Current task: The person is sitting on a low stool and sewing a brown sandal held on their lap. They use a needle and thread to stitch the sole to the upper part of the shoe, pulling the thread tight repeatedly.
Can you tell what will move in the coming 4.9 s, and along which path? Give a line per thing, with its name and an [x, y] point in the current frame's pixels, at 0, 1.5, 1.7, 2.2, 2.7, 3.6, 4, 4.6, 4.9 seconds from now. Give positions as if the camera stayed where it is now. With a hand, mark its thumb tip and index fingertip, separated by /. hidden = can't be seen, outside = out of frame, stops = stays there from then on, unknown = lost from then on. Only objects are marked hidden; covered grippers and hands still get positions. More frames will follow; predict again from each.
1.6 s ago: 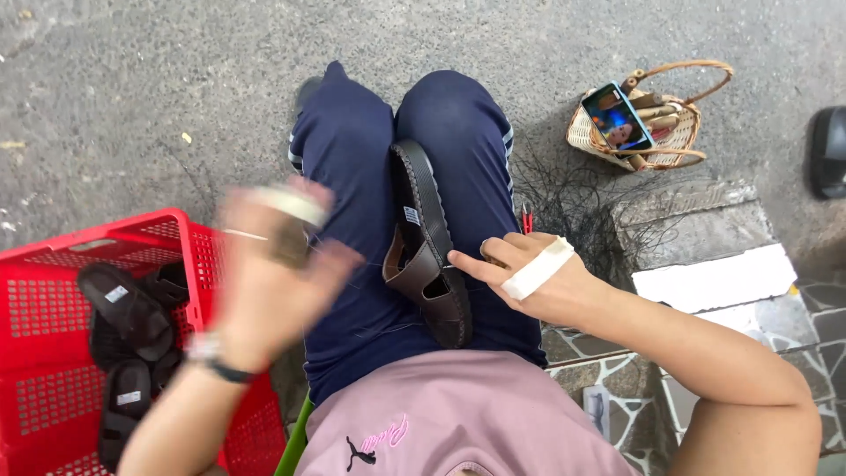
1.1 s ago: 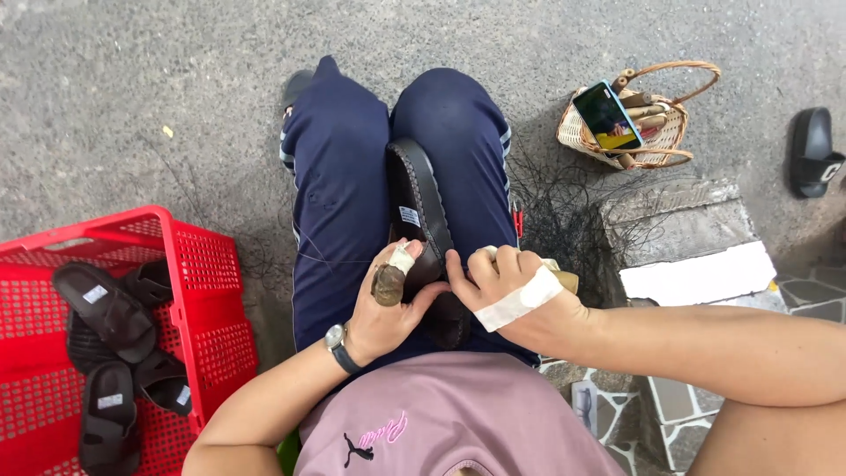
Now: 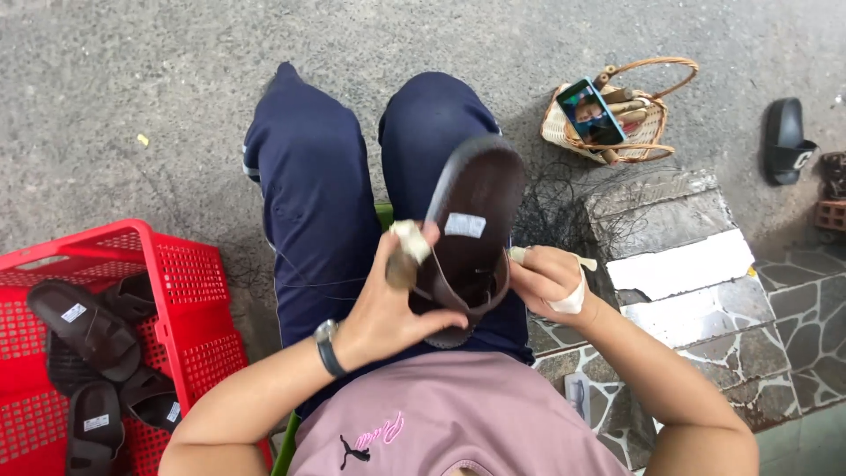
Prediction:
brown sandal: [467, 241] [412, 248] [413, 247] [409, 246] [423, 242] [427, 243] [432, 245] [430, 252] [428, 245]
wooden-handled stitching awl: [521, 255] hidden hidden hidden hidden [507, 282] [491, 276] [477, 271] [471, 269]
dark sewing thread: hidden hidden hidden hidden [483, 257] [356, 236] [359, 241] [364, 247] [373, 245]
left hand: [467, 326]/[434, 220] [395, 265]/[399, 255] [394, 276]/[401, 267] [389, 275]/[396, 268] [398, 248]/[400, 240] [423, 331]/[414, 325] [401, 341]/[411, 326] [178, 186]/[148, 160] [380, 266]/[365, 257]
right hand: [505, 277]/[501, 266] [459, 265]/[448, 261] [460, 265]/[449, 260] [464, 265]/[448, 259] [557, 265]/[519, 238] [481, 293]/[472, 298] [465, 292]/[474, 291] [716, 87]/[717, 76] [475, 281]/[451, 251]

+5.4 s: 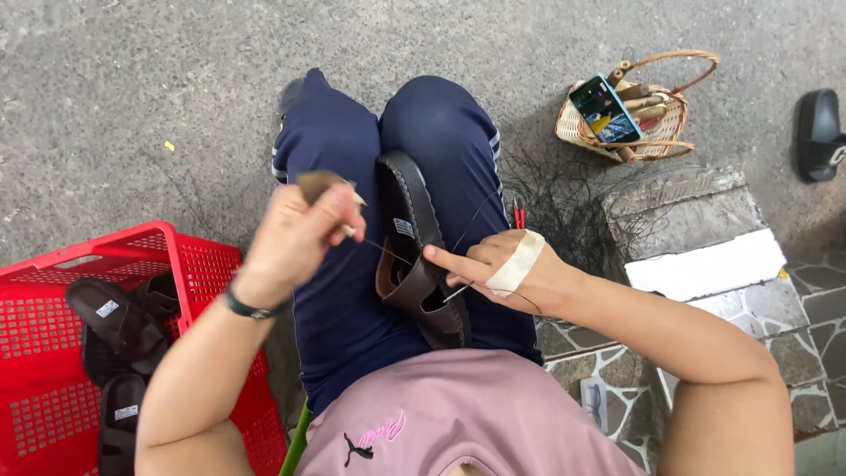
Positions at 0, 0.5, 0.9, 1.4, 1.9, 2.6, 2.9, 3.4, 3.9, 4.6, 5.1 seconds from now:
brown sandal: [420, 249] [422, 249] [427, 255] [428, 249] [432, 247] [432, 251] [426, 255] [421, 251] [419, 248] [474, 247] [432, 245]
wooden-handled stitching awl: [465, 288] hidden hidden hidden [490, 286] [487, 259] [466, 293] [482, 258] [551, 267] hidden hidden
dark sewing thread: [383, 249] [328, 242] [485, 227] [484, 224] [459, 237] [415, 259] [393, 271] [366, 264] [337, 258] [337, 258] [389, 257]
left hand: [346, 192]/[358, 226] [439, 301]/[419, 266] [405, 298]/[395, 285] [414, 282]/[422, 246] [401, 257]/[394, 249] [379, 264]/[365, 254] [367, 244]/[372, 281] [407, 301]/[361, 230] [448, 283]/[424, 248] [458, 345]/[478, 308] [399, 279]/[395, 268]
right hand: [461, 276]/[430, 248] [483, 276]/[451, 259] [470, 279]/[457, 271] [486, 283]/[458, 259] [479, 297]/[470, 291] [478, 281]/[469, 229] [467, 271]/[430, 256] [482, 267]/[445, 262] [457, 275]/[438, 256] [512, 278]/[507, 280] [474, 267]/[459, 243]

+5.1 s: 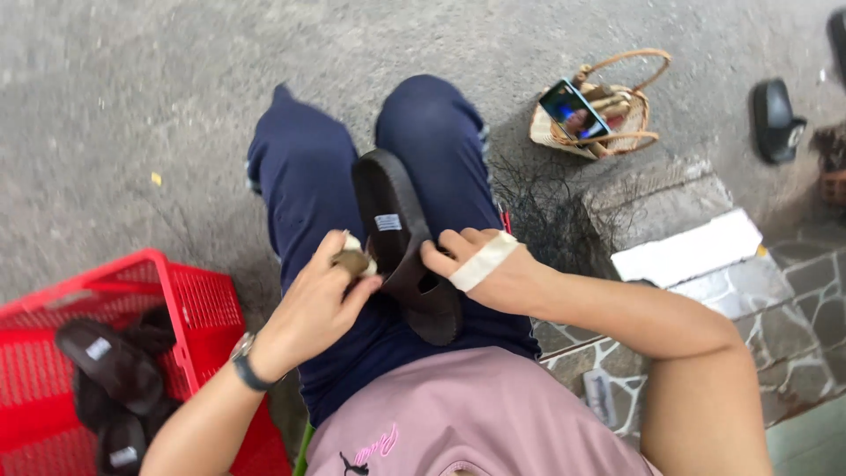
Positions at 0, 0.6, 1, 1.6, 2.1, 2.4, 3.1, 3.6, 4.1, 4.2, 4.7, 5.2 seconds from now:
brown sandal: [404, 247] [399, 253] [397, 264] [413, 248] [410, 250] [408, 251] [413, 257] [406, 253] [400, 249] [399, 248] [404, 255] [416, 262]
wooden-handled stitching awl: hidden hidden hidden [458, 273] [502, 277] [727, 159] [455, 286] [464, 257] hidden hidden hidden hidden
dark sewing thread: [361, 262] [418, 257] [452, 253] [408, 254] [368, 255] [342, 256] [369, 265] [305, 245] hidden hidden hidden hidden
left hand: [373, 283]/[370, 273] [379, 283]/[386, 276] [376, 282]/[387, 251] [367, 265]/[375, 261] [356, 276]/[363, 272] [174, 260]/[187, 238] [330, 220]/[342, 254] [424, 300]/[394, 251] [434, 272]/[405, 235] [431, 281]/[400, 237] [371, 279]/[376, 257] [382, 276]/[397, 258]
right hand: [448, 265]/[430, 242] [451, 278]/[433, 252] [512, 257]/[470, 236] [463, 255]/[450, 248] [477, 289]/[473, 289] [681, 157]/[684, 137] [455, 255]/[421, 246] [459, 267]/[429, 261] [427, 270]/[422, 250] [420, 274]/[419, 251] [443, 280]/[434, 253] [518, 284]/[477, 267]

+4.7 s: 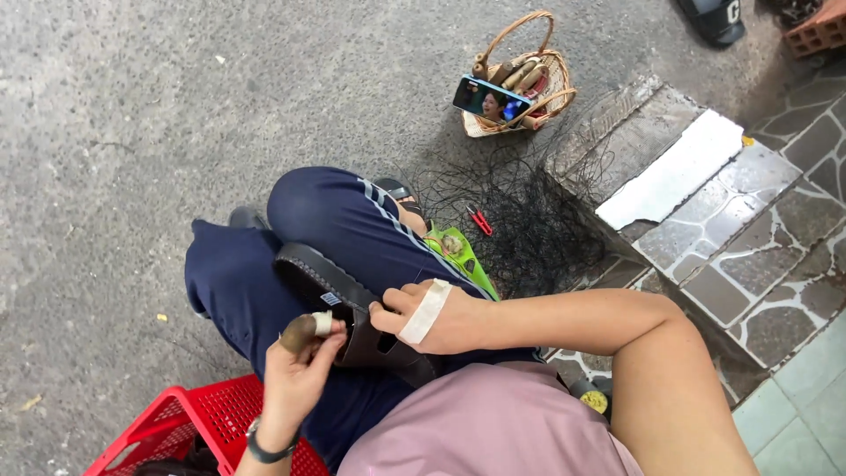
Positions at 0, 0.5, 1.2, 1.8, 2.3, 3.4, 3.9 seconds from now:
wooden-handled stitching awl: hidden hidden [472, 285] [386, 336] [432, 299] hidden [398, 333]
dark sewing thread: hidden hidden [414, 288] [304, 326] [383, 310] [294, 346] [322, 343]
left hand: [338, 345]/[335, 323] [341, 340]/[347, 320] [265, 346]/[259, 346] [307, 345]/[305, 358] [311, 348]/[313, 351] [244, 364]/[198, 339] [283, 323]/[300, 346]
right hand: [393, 326]/[375, 305] [456, 307]/[412, 307] [464, 266]/[456, 260] [384, 316]/[356, 319] [409, 313]/[384, 284] [473, 214]/[482, 175] [391, 309]/[351, 314]

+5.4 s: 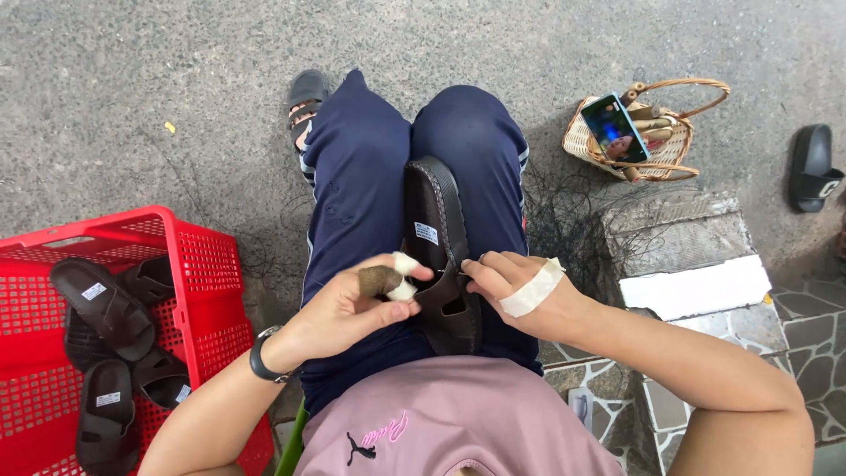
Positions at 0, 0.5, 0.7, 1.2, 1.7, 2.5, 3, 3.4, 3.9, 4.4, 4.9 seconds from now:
wooden-handled stitching awl: [467, 274] [471, 270] hidden hidden hidden hidden [487, 282] [484, 288] [480, 295] [497, 264] [483, 269]
dark sewing thread: hidden hidden hidden hidden [417, 298] hidden hidden [377, 252] [382, 246] [388, 239] hidden
left hand: [415, 305]/[416, 292] [407, 302]/[414, 303] [413, 290]/[421, 294] [387, 267]/[382, 259] [391, 328]/[387, 337] [433, 289]/[444, 259] [394, 285]/[431, 249] [237, 236]/[252, 217] [421, 308]/[425, 329] [302, 194]/[275, 181] [468, 289]/[440, 246]
right hand: [474, 281]/[467, 265] [478, 278]/[471, 264] [484, 275]/[468, 260] [477, 281]/[464, 267] [480, 287]/[467, 271] [543, 288]/[502, 264] [495, 283]/[485, 270] [742, 153]/[760, 148] [488, 270]/[447, 250] [492, 279]/[459, 261] [480, 274]/[458, 256]

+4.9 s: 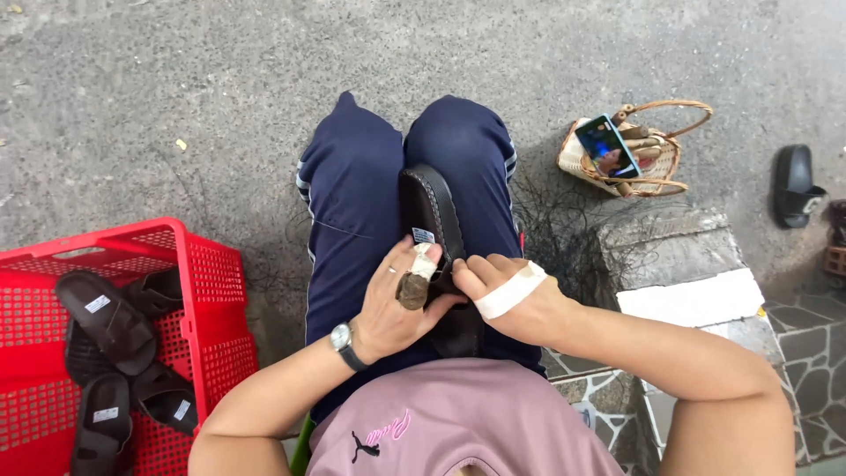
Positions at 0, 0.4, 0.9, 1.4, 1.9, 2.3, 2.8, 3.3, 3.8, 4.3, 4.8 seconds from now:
brown sandal: [439, 258] [444, 259] [449, 259] [445, 257] [443, 255] [438, 257] [438, 262] [439, 259] [441, 257] [467, 257] [491, 259]
wooden-handled stitching awl: [479, 274] [468, 279] [466, 292] [464, 306] [462, 320] [606, 306] [474, 291] [499, 260] [499, 263] [500, 267] [520, 277]
dark sewing thread: hidden hidden hidden hidden [489, 272] [376, 257] [380, 251] [384, 244] [345, 239] [345, 239] [357, 241]
left hand: [464, 293]/[437, 251] [431, 292]/[435, 278] [430, 276]/[429, 267] [437, 281]/[432, 274] [412, 272]/[417, 275] [285, 268]/[291, 246] [411, 299]/[401, 311] [314, 216]/[314, 207] [466, 291]/[444, 240] [485, 296]/[466, 249] [484, 279]/[459, 275]
right hand: [477, 279]/[455, 262] [478, 285]/[461, 263] [504, 285]/[463, 263] [481, 281]/[448, 259] [481, 329]/[471, 329] [658, 284]/[656, 249] [472, 270]/[446, 248] [484, 280]/[456, 253] [490, 272]/[466, 259] [501, 279]/[496, 272] [522, 279]/[520, 260]

